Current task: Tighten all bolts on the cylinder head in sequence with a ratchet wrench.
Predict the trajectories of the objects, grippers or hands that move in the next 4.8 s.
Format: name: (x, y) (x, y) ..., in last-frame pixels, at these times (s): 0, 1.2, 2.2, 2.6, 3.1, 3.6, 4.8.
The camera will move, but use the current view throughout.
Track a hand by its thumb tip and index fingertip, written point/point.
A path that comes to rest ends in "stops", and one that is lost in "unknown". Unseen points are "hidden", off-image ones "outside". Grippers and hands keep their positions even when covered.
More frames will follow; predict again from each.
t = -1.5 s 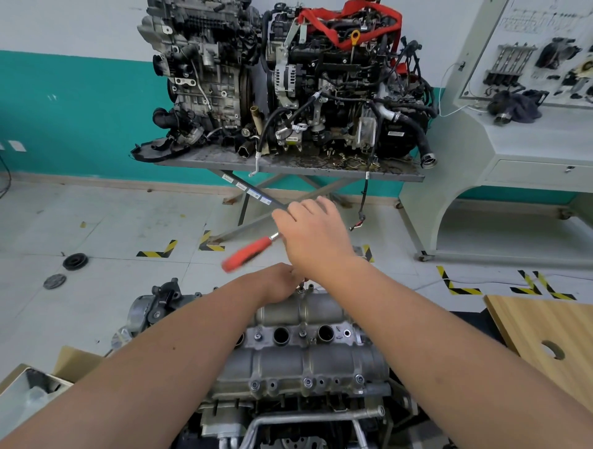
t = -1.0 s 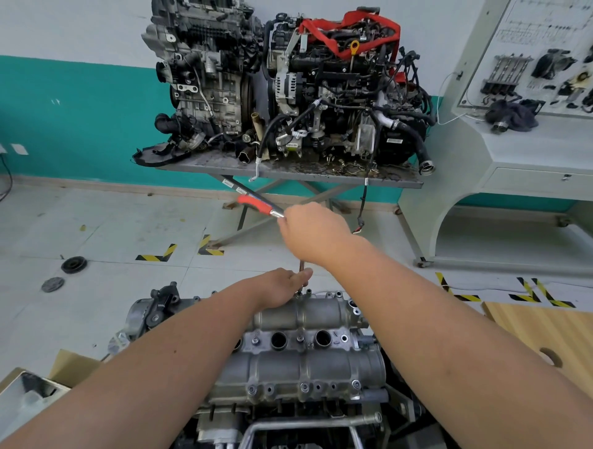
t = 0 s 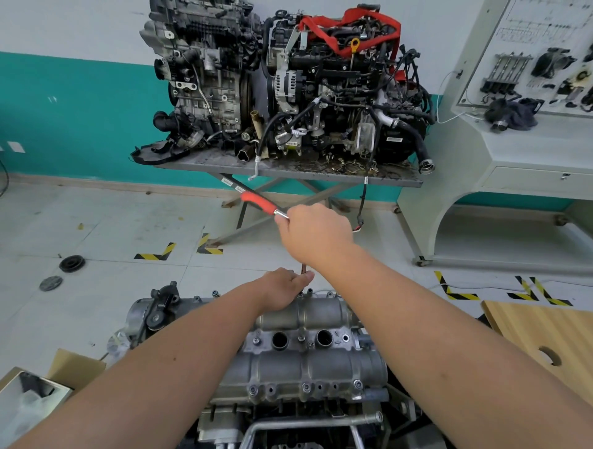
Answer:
red-handled ratchet wrench with extension: (276, 211) (254, 245) (263, 234) (262, 236) (271, 255) (290, 265) (273, 215)
right hand: (277, 213)/(290, 224) (257, 241)/(273, 235) (264, 236)/(290, 241) (275, 229)/(276, 239) (294, 236)/(287, 241) (296, 230)/(284, 226) (289, 221)/(298, 235)

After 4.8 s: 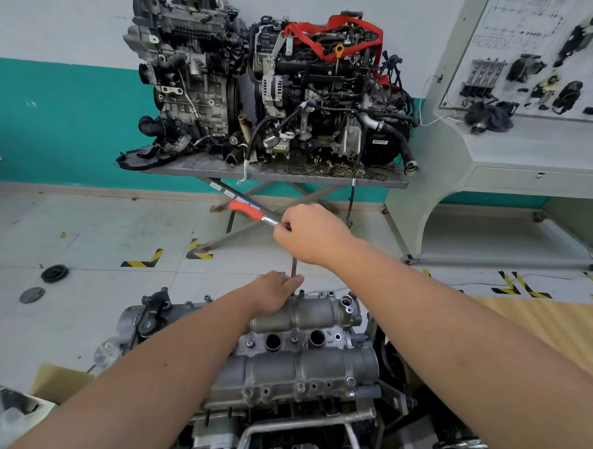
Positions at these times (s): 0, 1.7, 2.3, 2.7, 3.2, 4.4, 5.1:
red-handled ratchet wrench with extension: (264, 218) (291, 203) (322, 263) (252, 232) (332, 235) (275, 205) (284, 270)
left hand: (301, 274)/(290, 293) (293, 225)/(295, 228) (337, 252)/(319, 247) (278, 219)/(297, 230) (318, 232)/(308, 238) (282, 220)/(287, 229) (307, 245)/(303, 216)
right hand: (280, 224)/(289, 237) (284, 279)/(282, 266) (297, 292)/(295, 294) (291, 289)/(290, 295) (290, 285)/(290, 295) (290, 285)/(290, 291) (295, 292)/(291, 290)

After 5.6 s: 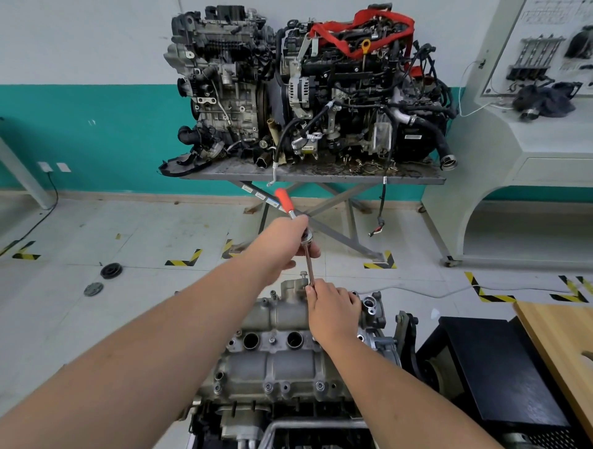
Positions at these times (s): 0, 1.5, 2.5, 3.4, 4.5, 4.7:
red-handled ratchet wrench with extension: (292, 213) (348, 221) (290, 215) (351, 258) (285, 209) (316, 206)
left hand: (304, 223)/(313, 236) (317, 230)/(328, 233) (287, 232)/(303, 237) (346, 247)/(328, 248) (297, 224)/(303, 228) (307, 222)/(309, 227)

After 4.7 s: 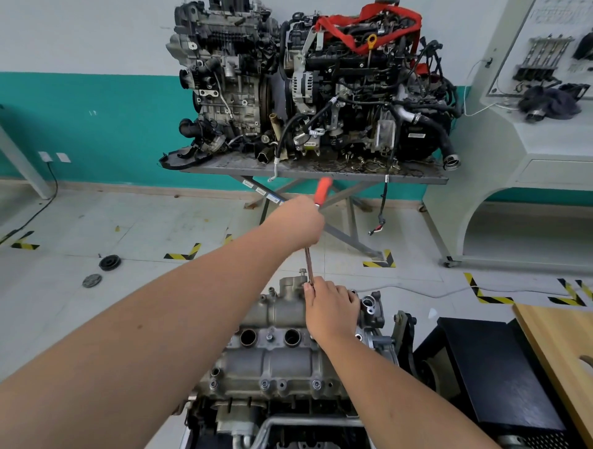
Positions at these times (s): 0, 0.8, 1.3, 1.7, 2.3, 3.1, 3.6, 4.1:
red-handled ratchet wrench with extension: (318, 203) (283, 264) (280, 211) (302, 204) (296, 269) (286, 206) (318, 275) (273, 223)
left hand: (308, 219)/(310, 225) (301, 236)/(311, 219) (300, 226)/(309, 236) (305, 217)/(307, 229) (324, 253)/(317, 223) (301, 216)/(303, 230) (342, 262)/(328, 248) (292, 217)/(306, 233)

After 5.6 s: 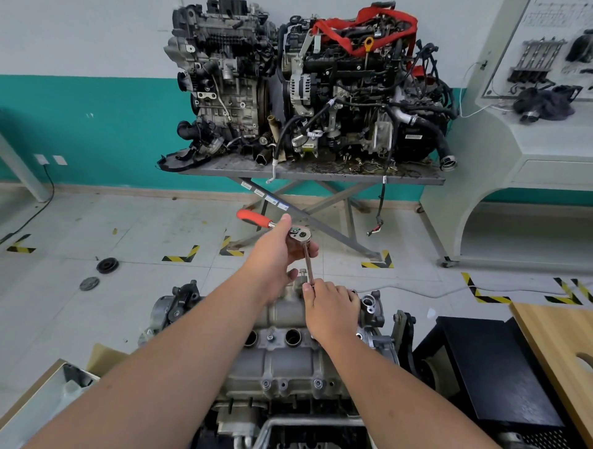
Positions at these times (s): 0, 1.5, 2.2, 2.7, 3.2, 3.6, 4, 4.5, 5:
red-handled ratchet wrench with extension: (273, 225) (286, 268) (316, 203) (312, 277) (266, 237) (305, 205) (322, 277) (307, 279) (303, 277)
left hand: (290, 217)/(307, 235) (306, 246)/(309, 220) (308, 220)/(312, 230) (331, 258)/(319, 258) (290, 228)/(308, 237) (310, 226)/(316, 234) (331, 255)/(324, 250) (337, 261)/(329, 247) (324, 247)/(327, 242)
right hand: (309, 282)/(311, 290) (310, 284)/(311, 291) (309, 283)/(311, 291) (312, 295)/(314, 294) (311, 283)/(311, 292) (308, 282)/(311, 291) (310, 290)/(312, 296) (314, 294)/(312, 295) (312, 286)/(311, 294)

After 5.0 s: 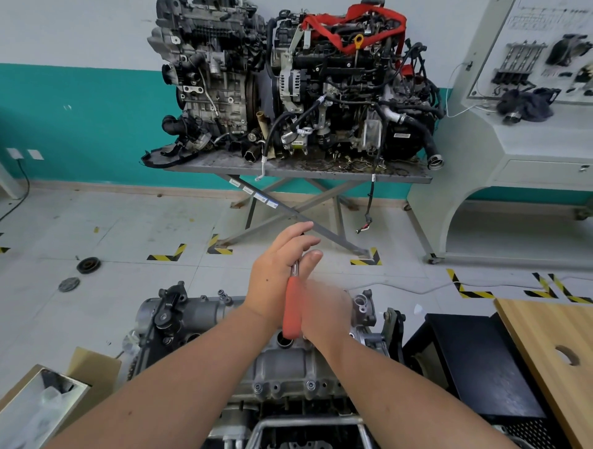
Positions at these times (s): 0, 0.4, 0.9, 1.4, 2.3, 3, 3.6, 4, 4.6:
red-handled ratchet wrench with extension: (295, 278) (265, 262) (306, 205) (284, 268) (327, 212) (283, 275) (270, 216) (299, 208) (300, 280)
left hand: (317, 248)/(320, 242) (276, 227)/(298, 223) (307, 221)/(309, 232) (306, 244)/(313, 225) (307, 221)/(307, 228) (299, 256)/(301, 230) (288, 218)/(294, 230) (308, 220)/(310, 233) (327, 261)/(316, 250)

